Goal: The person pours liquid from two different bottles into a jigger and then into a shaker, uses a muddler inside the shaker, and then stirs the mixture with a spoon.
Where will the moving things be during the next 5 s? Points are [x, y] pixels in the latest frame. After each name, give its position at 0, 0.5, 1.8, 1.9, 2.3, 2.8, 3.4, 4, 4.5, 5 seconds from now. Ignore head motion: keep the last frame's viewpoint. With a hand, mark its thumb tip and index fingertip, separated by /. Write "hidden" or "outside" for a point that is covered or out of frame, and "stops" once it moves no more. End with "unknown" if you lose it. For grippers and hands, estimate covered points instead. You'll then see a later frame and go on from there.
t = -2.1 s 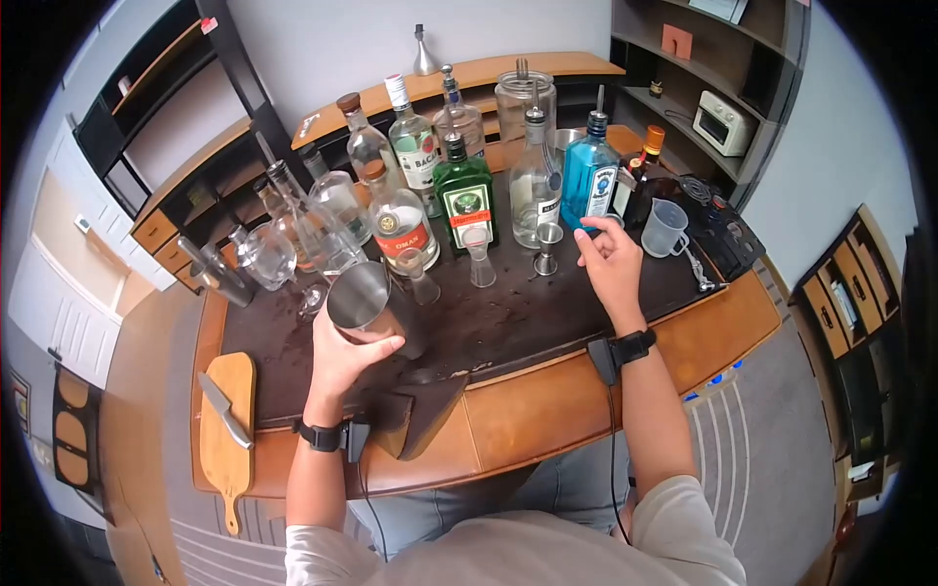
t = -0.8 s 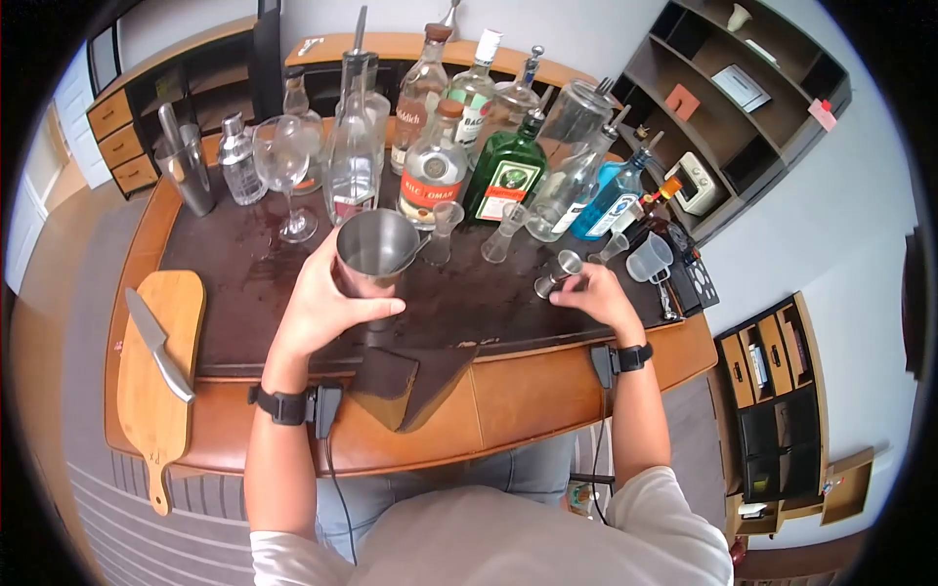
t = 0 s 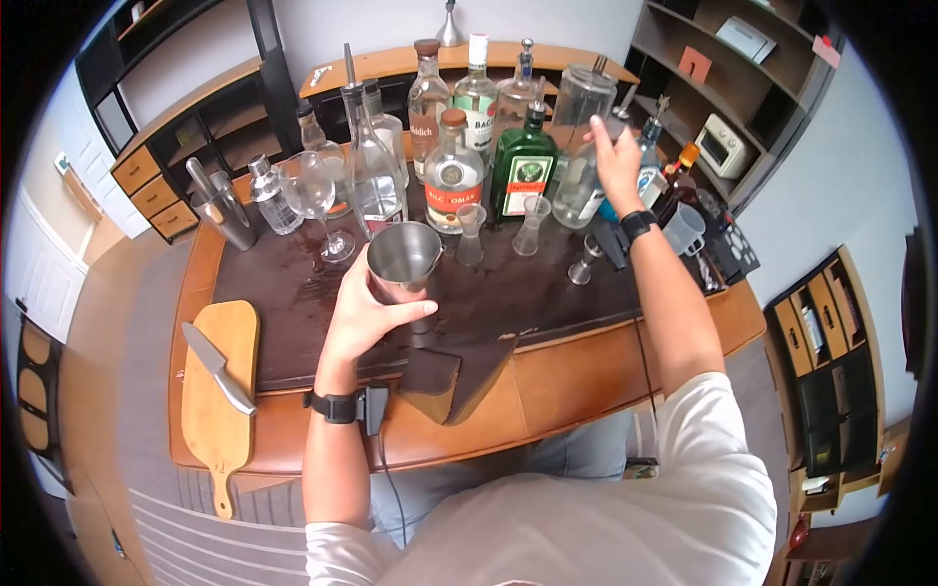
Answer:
clear bottle with white label and pourer: [586, 179] [694, 197] [712, 262] [713, 260] [715, 257] stops
right hand: [592, 120]/[595, 127] [688, 124]/[687, 138] [653, 261]/[664, 249] [653, 260]/[664, 248] [654, 258]/[665, 247] stops

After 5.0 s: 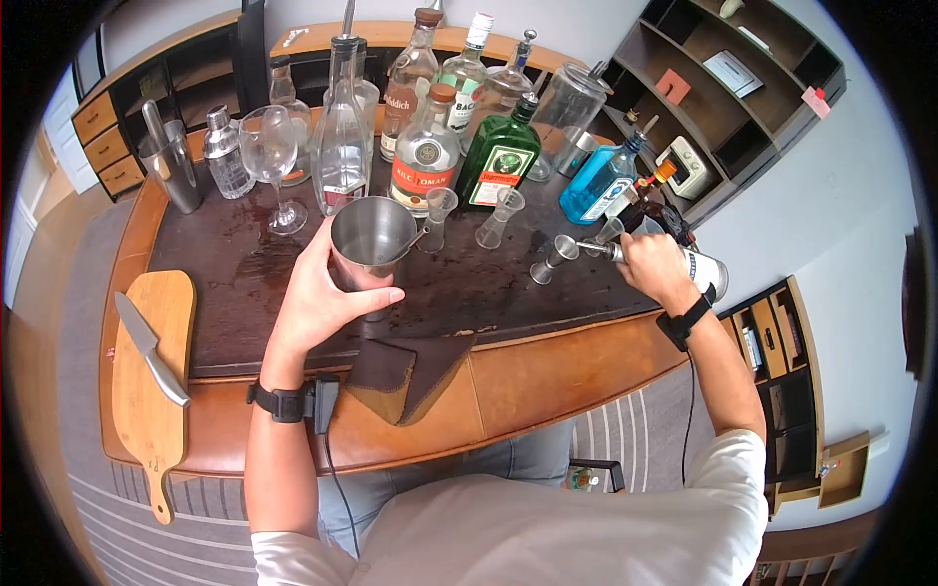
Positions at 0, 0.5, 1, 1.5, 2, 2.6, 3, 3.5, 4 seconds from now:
steel shaker tin with spoon inside: [372, 252] [372, 251] [371, 251] [369, 252] [369, 251] [403, 272] [408, 269] [394, 273] [394, 274]
steel jigger: [554, 259] [554, 259] [554, 259] [554, 259] [554, 259] [537, 235] [450, 223] [414, 231] [425, 213]
clear bottle with white label and pourer: [692, 270] [666, 261] [597, 166] [564, 174] stops
left hand: [400, 298]/[372, 221] [400, 296]/[372, 220] [397, 297]/[374, 224] [399, 297]/[375, 226] [397, 297]/[362, 215] [415, 323]/[393, 233] [416, 318]/[398, 236] stops
right hand: [624, 261]/[634, 251] [645, 228]/[656, 229] [610, 99]/[607, 113] [569, 110]/[569, 124] [596, 203]/[607, 176] [521, 247]/[529, 227] [468, 227]/[442, 197] [434, 236]/[388, 209] [436, 223]/[399, 203]

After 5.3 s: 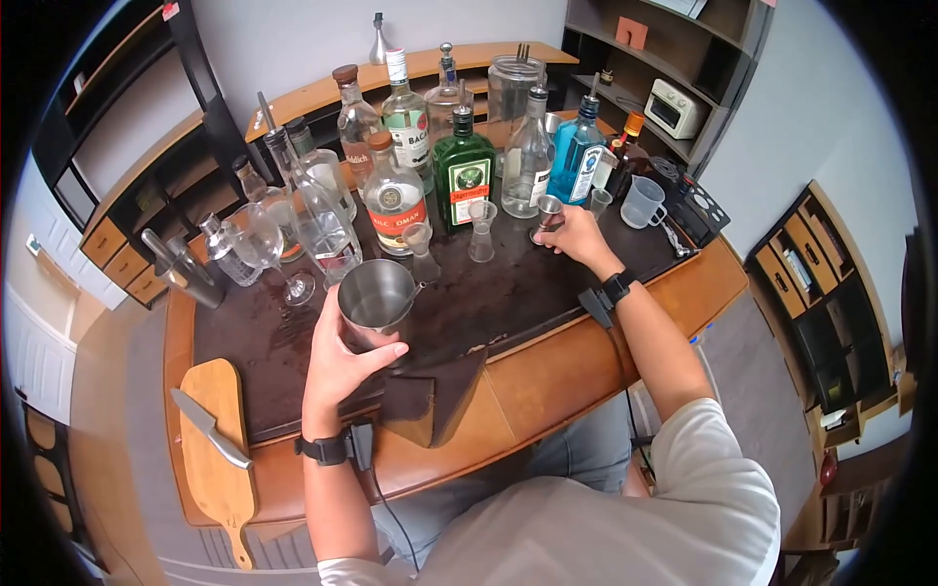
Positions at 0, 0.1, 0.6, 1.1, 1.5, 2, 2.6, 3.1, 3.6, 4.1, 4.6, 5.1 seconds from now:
clear plastic jigger: [598, 205] [598, 205] [594, 211] [571, 252] stops
blue gin bottle: [577, 158] [577, 158] [577, 158] [577, 158] [576, 158] [619, 165] [662, 225] [686, 244] [688, 241] [688, 235] [689, 229] [692, 225]
right hand: [537, 238]/[543, 229] [547, 244]/[553, 230] [583, 225]/[594, 219] [592, 259]/[590, 235] [564, 157]/[592, 122] [611, 143]/[643, 120] [652, 244]/[656, 196] [667, 262]/[649, 220] [669, 262]/[647, 220] [668, 254]/[644, 217] [673, 243]/[645, 213] [677, 242]/[646, 212]

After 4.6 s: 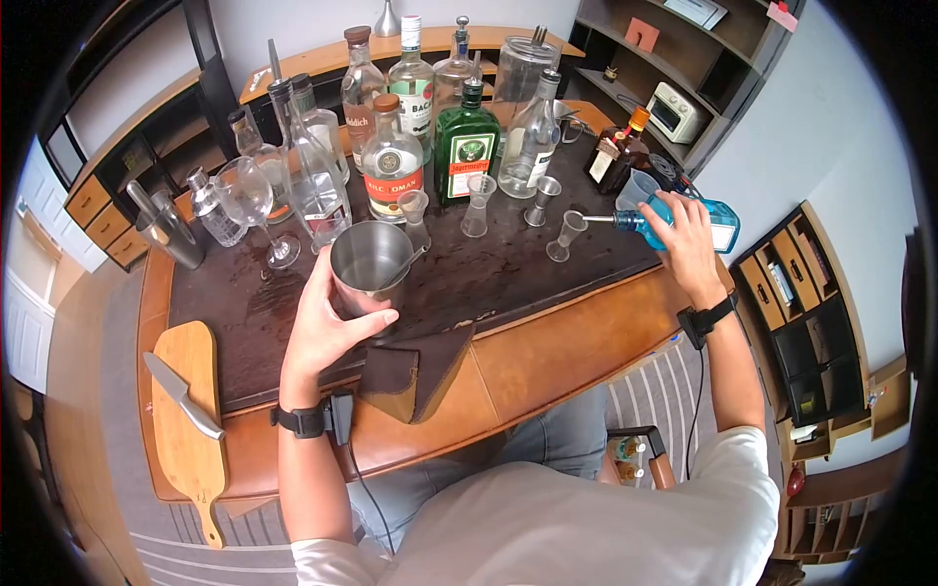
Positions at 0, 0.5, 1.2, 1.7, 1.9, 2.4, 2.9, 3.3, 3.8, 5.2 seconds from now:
clear plastic jigger: [567, 236] [567, 236] [567, 236] [567, 236] [567, 236] [567, 236] [567, 236] [554, 236] [419, 216] [378, 242]
blue gin bottle: [687, 226] [690, 222] [674, 235] [630, 166] [593, 154] [580, 151] stops
right hand: [669, 237]/[645, 204] [673, 237]/[646, 203] [655, 252]/[646, 206] [619, 149]/[648, 121] [585, 132]/[617, 114] [564, 129]/[611, 111] [601, 228]/[596, 194] [545, 244]/[551, 234] [433, 214]/[406, 191] [409, 242]/[385, 225]

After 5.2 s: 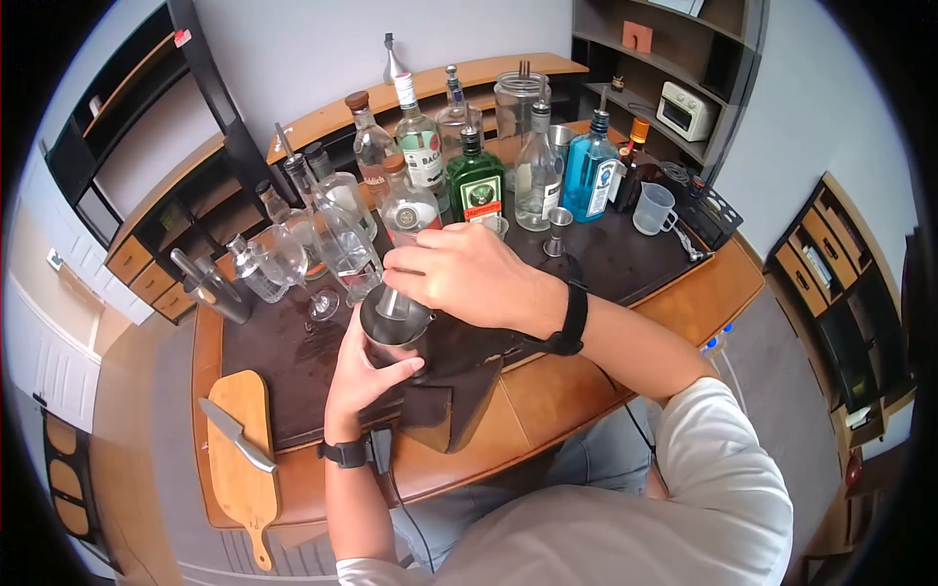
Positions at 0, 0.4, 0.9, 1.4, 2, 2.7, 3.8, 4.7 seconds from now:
steel shaker tin with spoon inside: [397, 330] [398, 324] [394, 323] [394, 324] [380, 333] [298, 332] [271, 323] [270, 325]
clear plastic jigger: [396, 296] [546, 242] [607, 221] stops
square clear measuring cup: [353, 300] [353, 300] [353, 300] [353, 300] [353, 300] [353, 300] [393, 340] [410, 343]
left hand: [420, 364]/[390, 301] [419, 361]/[389, 298] [416, 359]/[386, 298] [415, 363]/[385, 299] [403, 373]/[379, 307] [316, 352]/[291, 314] [298, 330]/[262, 306] [292, 327]/[258, 306]
right hand: [423, 293]/[400, 280] [535, 247]/[540, 228] [599, 227]/[610, 218] [595, 259]/[603, 253] [505, 285]/[516, 269] [443, 290]/[442, 256] [399, 356]/[403, 320] [297, 202]/[314, 199]

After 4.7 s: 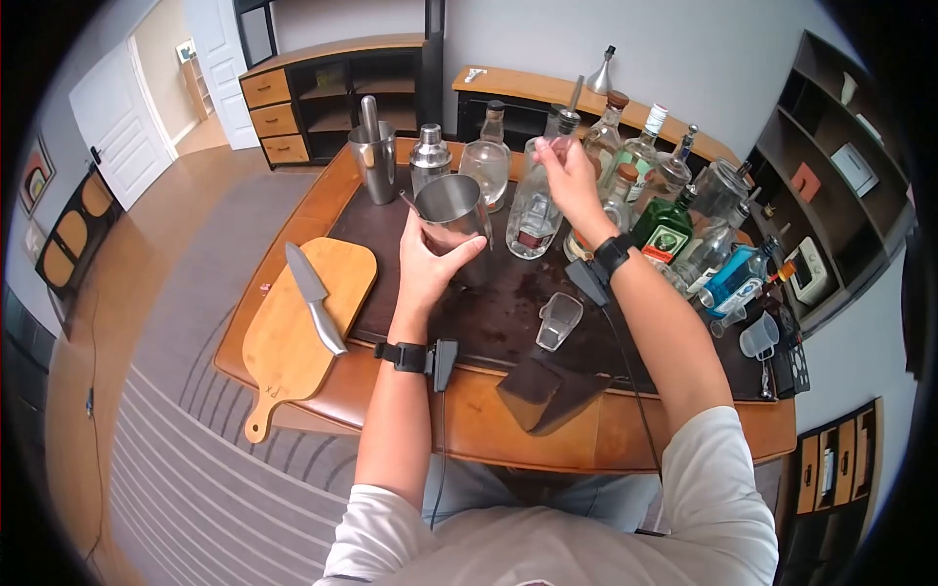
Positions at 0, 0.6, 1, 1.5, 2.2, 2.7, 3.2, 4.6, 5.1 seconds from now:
tall clear bottle with long spout: [539, 199] [697, 279] [701, 336] [712, 324] [718, 316] [719, 314] [710, 327] [539, 198] [545, 198]
right hand: [536, 142]/[544, 149] [702, 191]/[702, 198] [651, 329]/[662, 318] [646, 333]/[655, 316] [649, 325]/[657, 309] [650, 323]/[657, 307] [651, 325]/[658, 309] [534, 130]/[548, 140] [594, 289]/[597, 237]

